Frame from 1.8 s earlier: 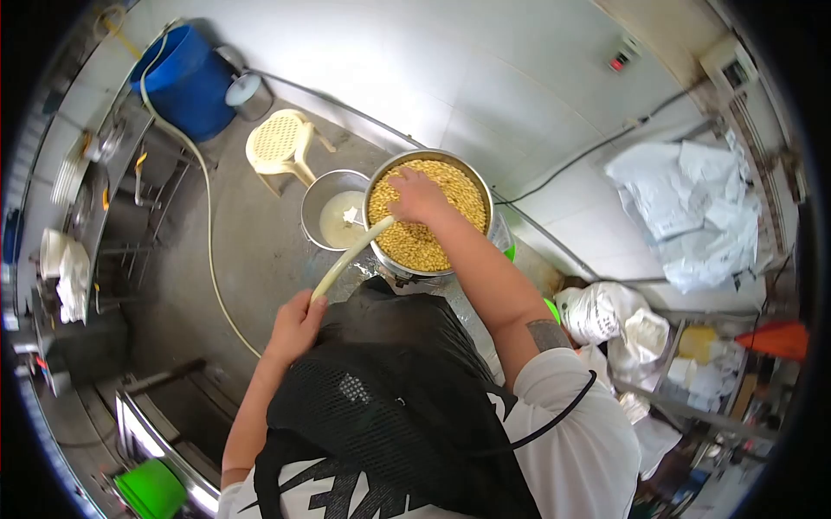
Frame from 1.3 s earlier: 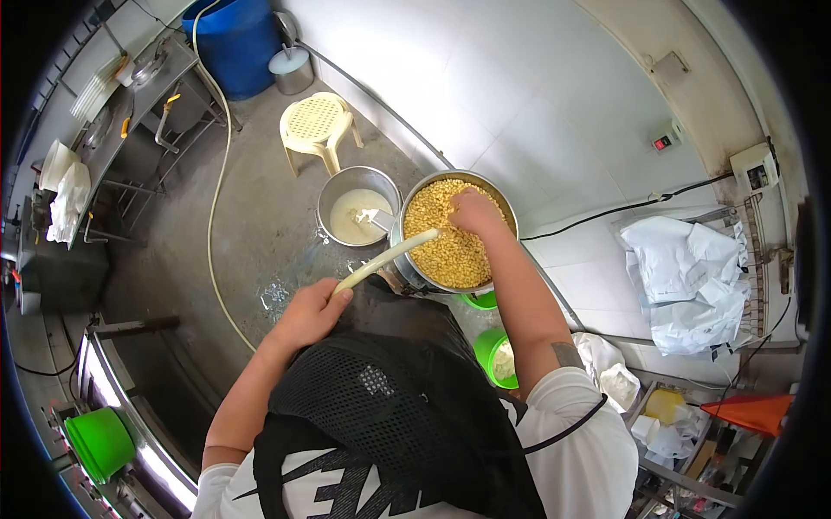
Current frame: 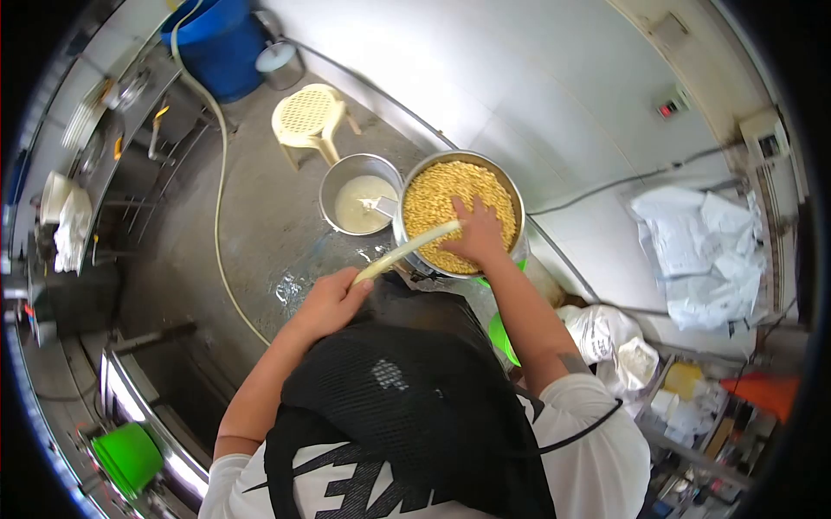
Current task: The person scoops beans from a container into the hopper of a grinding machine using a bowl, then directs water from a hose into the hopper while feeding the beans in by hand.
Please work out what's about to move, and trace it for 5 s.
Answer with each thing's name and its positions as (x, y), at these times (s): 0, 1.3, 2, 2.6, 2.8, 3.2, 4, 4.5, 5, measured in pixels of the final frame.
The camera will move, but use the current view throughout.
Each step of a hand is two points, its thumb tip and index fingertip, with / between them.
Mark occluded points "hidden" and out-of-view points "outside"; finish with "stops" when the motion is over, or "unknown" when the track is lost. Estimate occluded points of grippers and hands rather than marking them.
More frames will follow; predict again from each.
pale yellow water hose: (392, 257) (398, 209) (377, 250) (400, 282) (401, 284) (402, 286) (411, 168) (429, 191) (407, 217)
left hand: (369, 284)/(358, 290) (384, 242)/(374, 250) (406, 185)/(408, 187) (426, 189)/(430, 195) (429, 193)/(432, 199) (433, 196)/(436, 203) (404, 196)/(397, 195) (419, 218)/(408, 219) (396, 242)/(381, 254)
right hand: (445, 245)/(456, 197) (474, 245)/(486, 219) (478, 242)/(473, 240) (477, 224)/(466, 217) (474, 203)/(463, 202) (482, 225)/(477, 225) (479, 219)/(471, 215) (487, 213)/(478, 208) (496, 235)/(488, 237)

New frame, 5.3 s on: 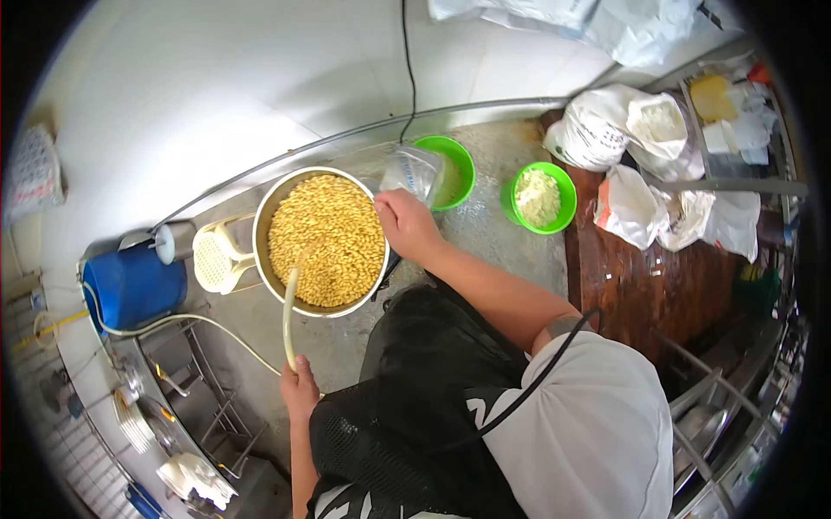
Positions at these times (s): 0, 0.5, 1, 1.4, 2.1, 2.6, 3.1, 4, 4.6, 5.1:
pale yellow water hose: (287, 327) (305, 352) (297, 375) (300, 372) (284, 372) (348, 385) (489, 473) (574, 485) (598, 472) (570, 445)
left hand: (298, 356)/(306, 370) (316, 384)/(322, 394) (312, 409)/(319, 410) (311, 406)/(320, 409) (288, 404)/(296, 406) (327, 409)/(324, 407) (465, 482)/(449, 468) (572, 485)/(571, 477) (597, 473)/(596, 467) (572, 455)/(570, 452)
right hand: (380, 202)/(382, 198) (337, 274)/(307, 261) (289, 255)/(270, 237) (323, 287)/(296, 262) (316, 263)/(314, 258) (433, 357)/(432, 351) (527, 420)/(520, 420) (571, 474)/(570, 470) (580, 474)/(579, 471) (567, 446)/(567, 445)

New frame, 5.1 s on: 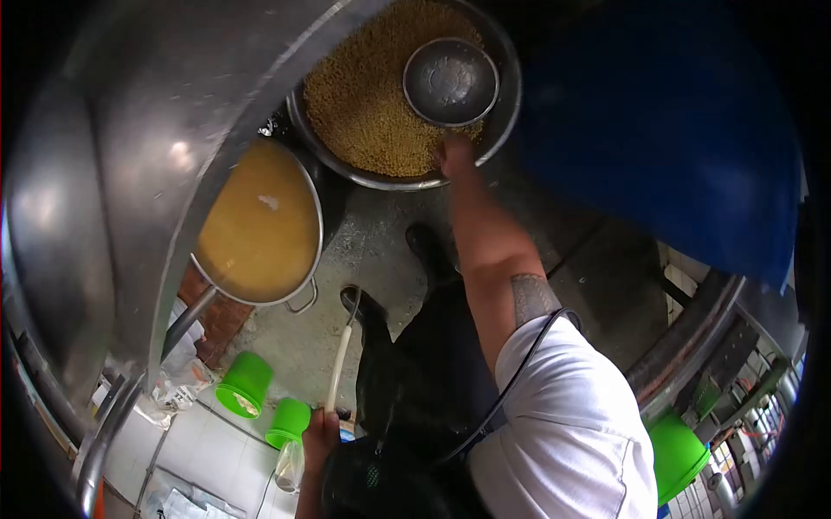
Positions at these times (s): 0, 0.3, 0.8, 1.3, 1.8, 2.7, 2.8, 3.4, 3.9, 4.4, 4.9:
pale yellow water hose: (338, 367) (351, 365) (356, 388) (355, 422) (364, 427) (366, 426) (365, 427) (366, 437) (367, 466) (381, 504) outside
perforated steel bowl: (449, 82) (452, 75) (367, 116) (207, 229) (235, 220) (265, 225) (265, 223) (253, 241) (253, 265) (268, 424) (280, 513)
left hand: (329, 413)/(328, 415) (347, 407)/(343, 410) (354, 426)/(352, 426) (359, 455)/(356, 452) (369, 458)/(367, 456) (372, 458)/(373, 458) (370, 459)/(371, 460) (374, 467)/(376, 468) (384, 488)/(391, 489) (401, 516)/(409, 511) outside
right hand: (444, 131)/(444, 133) (457, 106)/(456, 106) (419, 148)/(434, 111) (236, 229)/(198, 219) (270, 224)/(241, 198) (294, 205)/(297, 199) (298, 197)/(298, 194) (286, 232)/(287, 226) (291, 260)/(290, 249) (292, 432)/(286, 413) (285, 515)/(279, 503)

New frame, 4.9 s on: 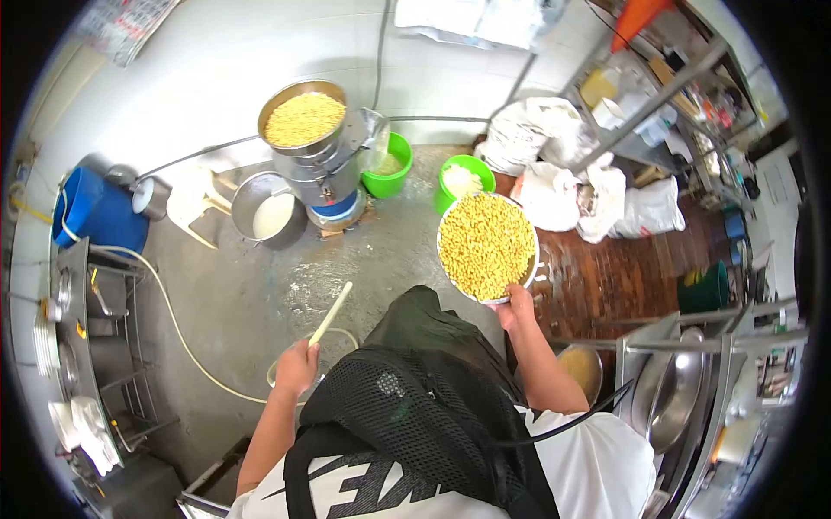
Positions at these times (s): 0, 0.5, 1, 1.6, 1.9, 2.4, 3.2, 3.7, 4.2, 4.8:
pale yellow water hose: (328, 317) (239, 153) (255, 105) (251, 111) (254, 109) (267, 106) (281, 114) (288, 110) (281, 120) (273, 122)
perforated steel bowl: (487, 247) (372, 96) (314, 93) (319, 59) (310, 47) (373, 81) (547, 366) (568, 378) (568, 378) hidden
left hand: (317, 347)/(310, 354) (231, 184)/(231, 203) (246, 126)/(242, 142) (239, 130)/(234, 145) (241, 128)/(236, 143) (255, 124)/(253, 135) (276, 131)/(271, 143) (283, 131)/(280, 144) (272, 144)/(269, 159) (260, 141)/(256, 155)
right hand: (504, 286)/(500, 273) (396, 110)/(393, 106) (346, 80)/(349, 72) (343, 50)/(347, 35) (333, 50)/(334, 25) (372, 91)/(381, 91) (542, 378)/(538, 377) (582, 354)/(578, 355) (457, 218)/(457, 221) (356, 115)/(359, 114)

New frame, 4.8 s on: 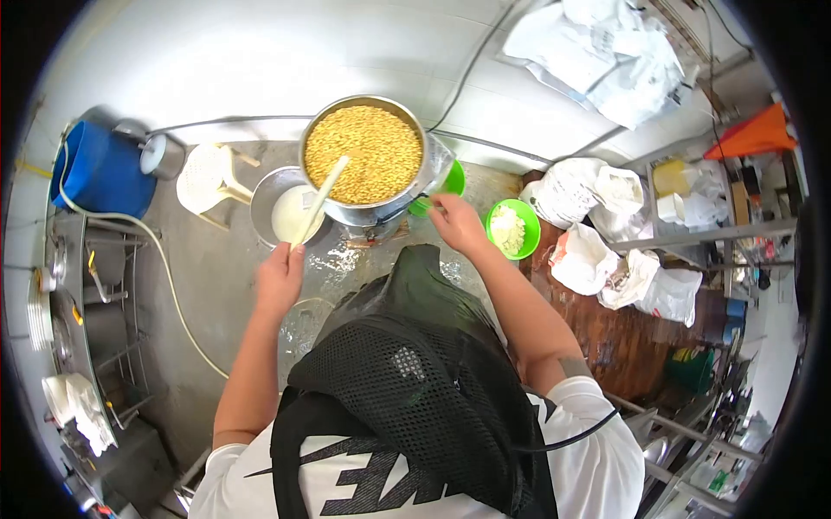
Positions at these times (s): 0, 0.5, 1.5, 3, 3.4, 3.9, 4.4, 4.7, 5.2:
left hand: (299, 246)/(293, 256) (304, 262)/(298, 276) (315, 254)/(315, 269) (291, 263)/(290, 279) (298, 263)/(299, 277) (305, 254)/(306, 269) (314, 253)/(311, 268) (306, 258)/(304, 272) (311, 267)/(307, 281)
right hand: (431, 210)/(433, 201) (360, 181)/(352, 170) (359, 146)/(353, 130) (364, 153)/(364, 151) (368, 153)/(375, 153) (524, 171)/(524, 175) (468, 230)/(469, 233) (430, 199)/(431, 192) (363, 194)/(351, 170)

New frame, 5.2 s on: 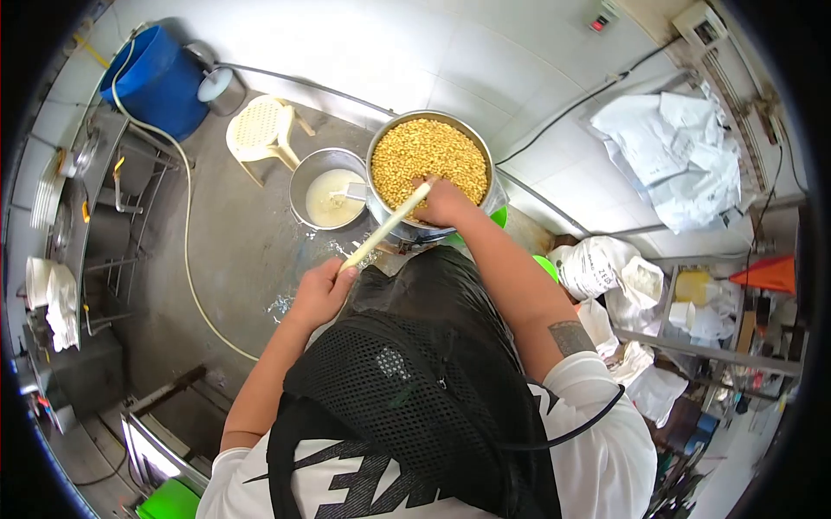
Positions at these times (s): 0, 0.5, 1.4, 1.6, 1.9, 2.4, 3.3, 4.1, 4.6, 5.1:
pale yellow water hose: (382, 230) (366, 218) (387, 221) (389, 228) (406, 235) (476, 239) (518, 240) (528, 235) (538, 237) (535, 265)
left hand: (353, 270)/(342, 281) (346, 259)/(336, 275) (364, 264)/(354, 278) (368, 268)/(356, 281) (380, 272)/(366, 281) (449, 270)/(432, 269) (506, 262)/(491, 264) (520, 261)/(505, 266) (528, 263)/(513, 265) (532, 296)/(515, 294)
right hand: (420, 213)/(416, 185) (425, 156)/(428, 145) (436, 159)/(432, 152) (452, 160)/(445, 149) (460, 181)/(456, 179) (538, 203)/(532, 199) (546, 304)/(541, 305) (561, 269)/(556, 269) (545, 244)/(539, 234) (550, 223)/(547, 215)

